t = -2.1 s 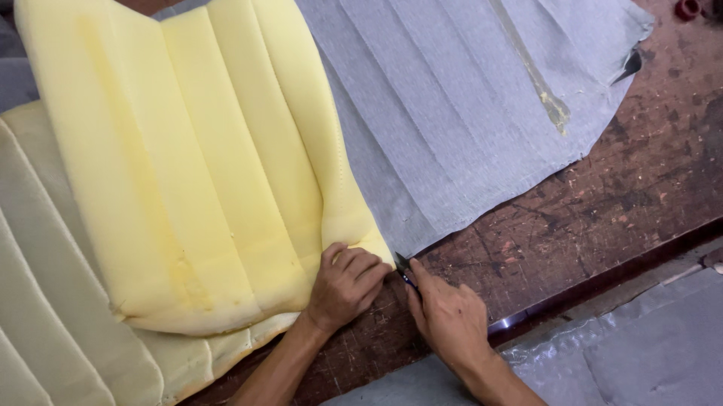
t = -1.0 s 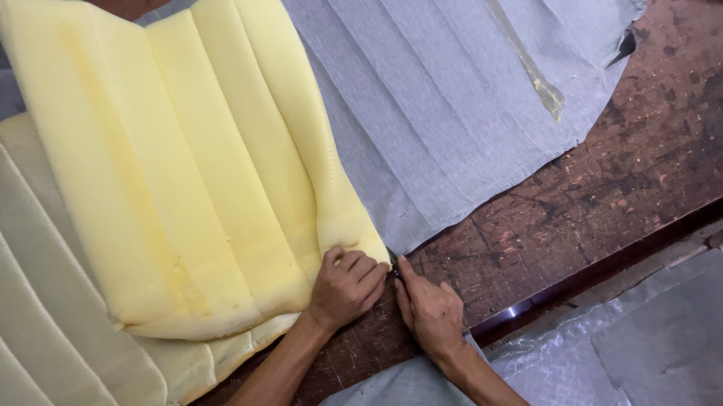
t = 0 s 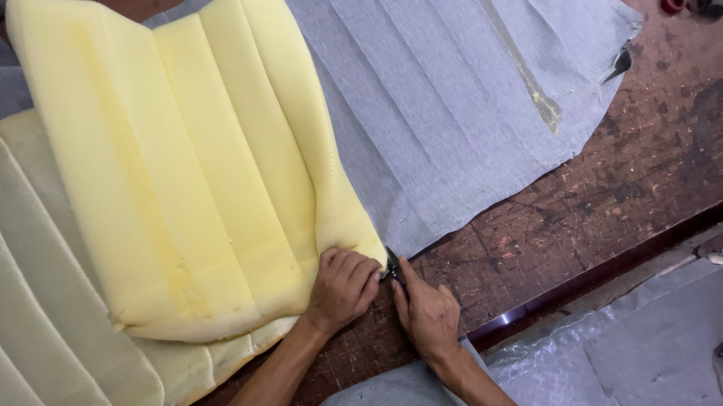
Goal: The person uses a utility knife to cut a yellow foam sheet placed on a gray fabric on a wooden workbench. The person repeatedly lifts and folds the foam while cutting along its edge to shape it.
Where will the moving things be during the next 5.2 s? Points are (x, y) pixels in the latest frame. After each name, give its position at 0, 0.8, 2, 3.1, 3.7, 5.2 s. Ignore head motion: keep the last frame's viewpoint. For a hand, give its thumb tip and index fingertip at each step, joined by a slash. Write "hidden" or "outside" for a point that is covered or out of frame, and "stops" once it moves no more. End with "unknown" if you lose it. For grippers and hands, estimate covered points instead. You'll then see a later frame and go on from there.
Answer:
yellow ribbed foam sheet: (194, 171) (196, 171) (194, 174) (192, 183) (187, 181) (193, 190)
small blue and black thread snips: (392, 265) (392, 263) (384, 251) (372, 235) (369, 234) (357, 211)
left hand: (377, 274)/(376, 265) (371, 273)/(369, 265) (363, 271)/(359, 264) (372, 286)/(368, 279) (349, 278)/(348, 273) (359, 300)/(361, 289)
right hand: (395, 284)/(403, 259) (394, 281)/(402, 254) (387, 267)/(395, 238) (386, 265)/(385, 228) (370, 254)/(380, 228) (361, 242)/(368, 205)

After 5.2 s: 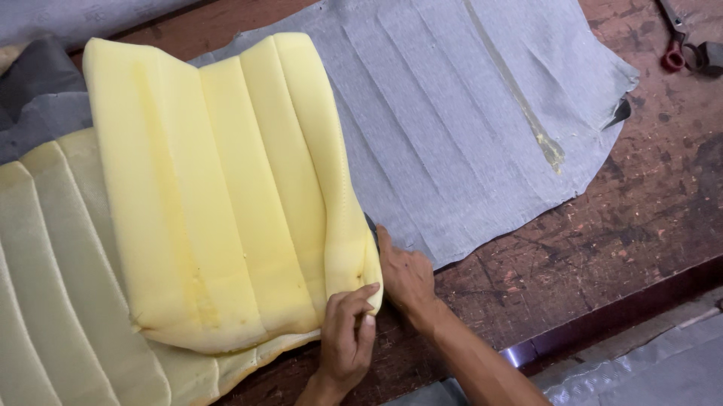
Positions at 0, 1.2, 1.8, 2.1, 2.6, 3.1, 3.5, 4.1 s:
small blue and black thread snips: (373, 231) (373, 237) (371, 235) (374, 240) (374, 240) (382, 252) (372, 249) (370, 244)
left hand: (367, 314)/(369, 304) (361, 247)/(349, 248) (356, 244)/(347, 246) (356, 243)/(346, 245) (354, 242)/(345, 243) stops
right hand: (374, 262)/(384, 227) (370, 255)/(382, 230) (375, 253)/(383, 231) (375, 257)/(385, 234) (378, 260)/(385, 236) (384, 275)/(392, 246) (377, 268)/(385, 242) (374, 263)/(382, 239)

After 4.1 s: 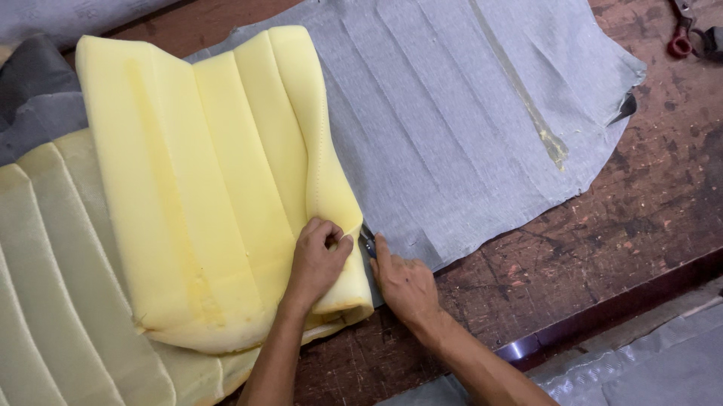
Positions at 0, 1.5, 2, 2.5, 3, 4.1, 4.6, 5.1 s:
small blue and black thread snips: (368, 242) (372, 237) (367, 223) (362, 219) (362, 221) (369, 228) (385, 236) (396, 239)
left hand: (349, 237)/(339, 242) (333, 230)/(333, 240) (344, 236)/(338, 245) (349, 243)/(342, 250) (328, 233)/(326, 241) (329, 248)/(328, 233) (357, 216)/(339, 203) (352, 227)/(348, 222)
right hand: (373, 261)/(381, 237) (376, 258)/(384, 232) (369, 243)/(379, 219) (362, 235)/(373, 211) (364, 240)/(373, 216) (370, 247)/(380, 223) (387, 255)/(395, 229) (398, 255)/(404, 236)

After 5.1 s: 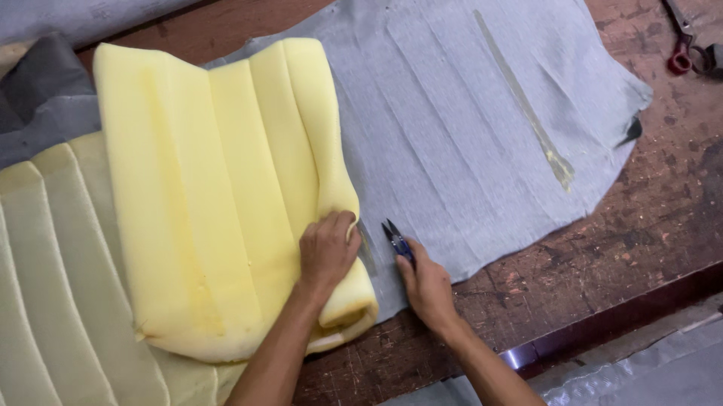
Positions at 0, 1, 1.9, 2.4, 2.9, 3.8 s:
small blue and black thread snips: (399, 242) (380, 234) (368, 238) (367, 233) stops
left hand: (356, 229)/(352, 225) (368, 228)/(354, 222) (332, 223)/(341, 203) stops
right hand: (401, 258)/(407, 240) (380, 247)/(387, 226) (369, 263)/(377, 229) (371, 256)/(376, 225) (368, 250)/(374, 221) (375, 257)/(376, 224)

